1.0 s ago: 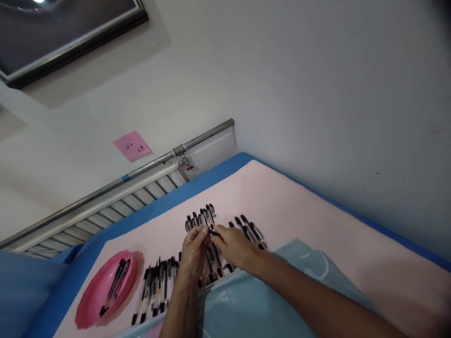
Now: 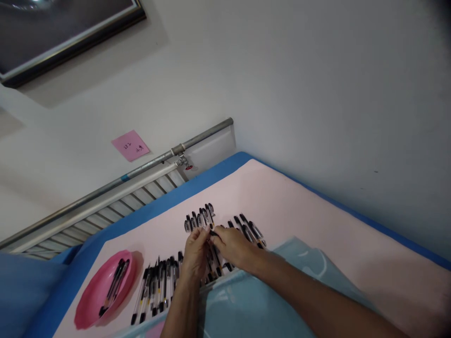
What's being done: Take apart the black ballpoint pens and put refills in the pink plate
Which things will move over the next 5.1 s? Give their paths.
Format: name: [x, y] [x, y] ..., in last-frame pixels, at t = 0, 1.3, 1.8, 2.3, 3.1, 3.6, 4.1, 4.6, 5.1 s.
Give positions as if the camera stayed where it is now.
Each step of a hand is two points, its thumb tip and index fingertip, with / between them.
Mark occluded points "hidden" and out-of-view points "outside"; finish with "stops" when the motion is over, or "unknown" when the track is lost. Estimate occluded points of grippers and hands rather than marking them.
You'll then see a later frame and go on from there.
black ballpoint pen: [214, 234] [214, 221] [213, 223] [206, 233] [213, 235] [163, 236] [114, 269] hidden hidden
clear and black pen cap: [187, 225] [187, 225] [183, 220] [190, 227] [203, 231] [134, 234] hidden hidden hidden
left hand: [208, 227]/[208, 231] [181, 220]/[180, 220] [186, 223]/[184, 224] [192, 225]/[193, 224] [213, 233]/[208, 238] [156, 231]/[157, 229] [117, 266]/[117, 267] [189, 230]/[186, 227] [185, 225]/[183, 220]
right hand: [212, 235]/[211, 235] [210, 223]/[210, 231] [212, 225]/[211, 234] [209, 235]/[204, 241] [217, 241]/[210, 233] [208, 241]/[206, 224] [212, 242]/[206, 234] [215, 239]/[208, 232] [213, 234]/[208, 229]

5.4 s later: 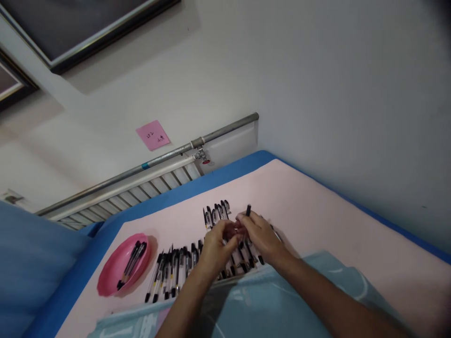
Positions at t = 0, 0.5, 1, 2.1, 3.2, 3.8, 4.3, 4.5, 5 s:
black ballpoint pen: [247, 214] [249, 215] [237, 220] [229, 232] [233, 224] [228, 232] stops
thin black ink refill: [204, 215] [204, 214] [198, 206] [206, 214] hidden hidden hidden hidden hidden
left hand: [237, 234]/[236, 226] [204, 226]/[204, 225] [200, 211]/[203, 214] [214, 218]/[213, 218] [209, 228]/[209, 226] [216, 228]/[217, 224] [216, 231]/[218, 226] [218, 233]/[220, 227] [223, 228]/[223, 228]
right hand: [241, 213]/[235, 217] [241, 213]/[239, 219] [233, 222]/[235, 233] [226, 232]/[225, 236] [230, 225]/[231, 234] [226, 233]/[229, 239] [226, 234]/[229, 240] stops

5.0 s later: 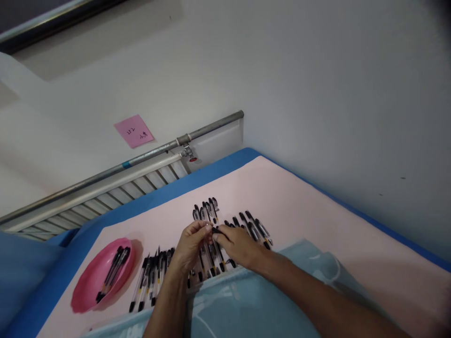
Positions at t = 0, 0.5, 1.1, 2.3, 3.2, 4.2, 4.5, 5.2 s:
black ballpoint pen: [218, 231] [217, 231] [217, 232] [217, 231] [223, 246] [123, 263] [173, 219] [180, 213]
left hand: [212, 226]/[212, 226] [210, 222]/[210, 226] [210, 222]/[211, 229] [210, 221]/[214, 222] [208, 226]/[210, 226] [123, 238]/[128, 235] [182, 219]/[180, 221] [190, 213]/[190, 216]
right hand: [216, 233]/[218, 241] [215, 234]/[221, 243] [213, 236]/[217, 245] [215, 233]/[217, 243] [209, 234]/[211, 245] [209, 239]/[211, 247] [215, 237]/[216, 244] [218, 232]/[216, 238]

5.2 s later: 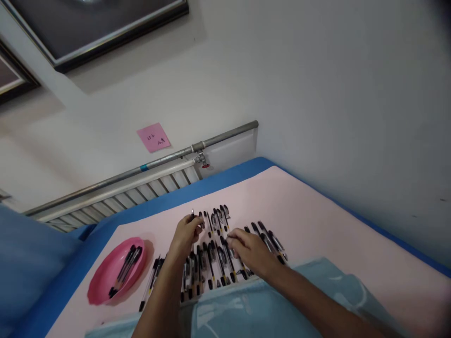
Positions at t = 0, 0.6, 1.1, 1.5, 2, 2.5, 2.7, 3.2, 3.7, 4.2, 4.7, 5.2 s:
black ballpoint pen: [192, 218] [205, 236] [200, 239] [200, 240] [203, 241] [208, 240] [210, 240] [163, 229] hidden hidden hidden hidden
black ballpoint pen: [208, 223] [208, 223] [208, 223] [208, 223] [208, 223] [208, 223] [208, 223] [208, 223] [208, 223] [208, 223] [202, 222] [250, 218]
clear and black pen cap: [201, 218] [213, 232] [184, 226] [183, 226] [191, 226] [198, 228] [200, 227] [158, 217] hidden hidden hidden hidden
left hand: [202, 218]/[202, 222] [207, 227]/[207, 229] [184, 227]/[186, 225] [182, 227]/[184, 224] [192, 227]/[192, 225] [202, 230]/[203, 232] [202, 230]/[203, 231] [163, 229]/[167, 228] unknown
right hand: [230, 239]/[227, 246] [217, 264]/[214, 257] [221, 263]/[218, 262] [221, 264]/[217, 264] [221, 264]/[217, 265] [220, 258]/[219, 261] [220, 258]/[220, 262] [217, 251]/[215, 250] [219, 256]/[218, 259] [225, 256]/[222, 261] [227, 252]/[224, 259] [244, 216]/[241, 222]

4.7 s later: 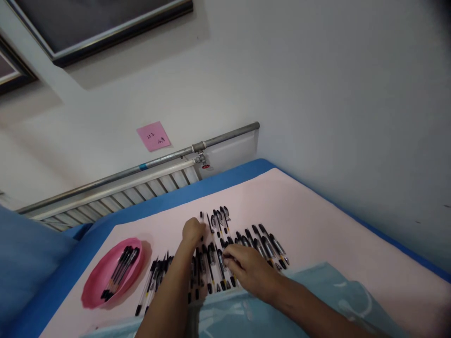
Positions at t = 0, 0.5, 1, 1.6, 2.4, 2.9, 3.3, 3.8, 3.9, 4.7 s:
black ballpoint pen: [202, 223] [252, 220] [249, 234] [242, 226] [223, 248] stops
thin black ink refill: [209, 223] [209, 223] [208, 221] [215, 224] [195, 228] stops
left hand: [201, 224]/[200, 226] [225, 234]/[225, 234] [210, 225]/[209, 227] [213, 231]/[213, 225] [202, 233]/[199, 230] [202, 233]/[199, 231] [202, 232]/[199, 231] [202, 232]/[199, 231] [202, 232]/[199, 231] [208, 235]/[208, 234]
right hand: [228, 256]/[225, 263] [246, 218]/[243, 225] [242, 221]/[240, 227] [240, 225]/[238, 234] [224, 252]/[221, 260] [224, 253]/[219, 257] [224, 252]/[221, 257] [224, 253]/[220, 258] [224, 252]/[219, 258] [225, 250]/[223, 259]

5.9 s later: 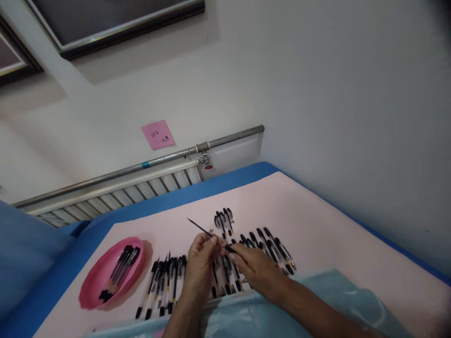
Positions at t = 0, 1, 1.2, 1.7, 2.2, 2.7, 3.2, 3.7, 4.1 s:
thin black ink refill: [204, 230] [215, 234] [212, 230] [192, 229] [195, 230] [195, 232] [196, 231] stops
left hand: [216, 236]/[213, 240] [225, 241]/[225, 244] [216, 238]/[220, 240] [202, 235]/[203, 231] [201, 235]/[204, 232] [201, 235]/[203, 232] [205, 236]/[206, 232] [206, 236]/[208, 232] [208, 238]/[212, 234]
right hand: [231, 252]/[230, 261] [228, 249]/[227, 258] [228, 250]/[227, 250] [228, 255]/[224, 253] [235, 241]/[228, 238] [231, 246]/[228, 247] [229, 251]/[225, 251] stops

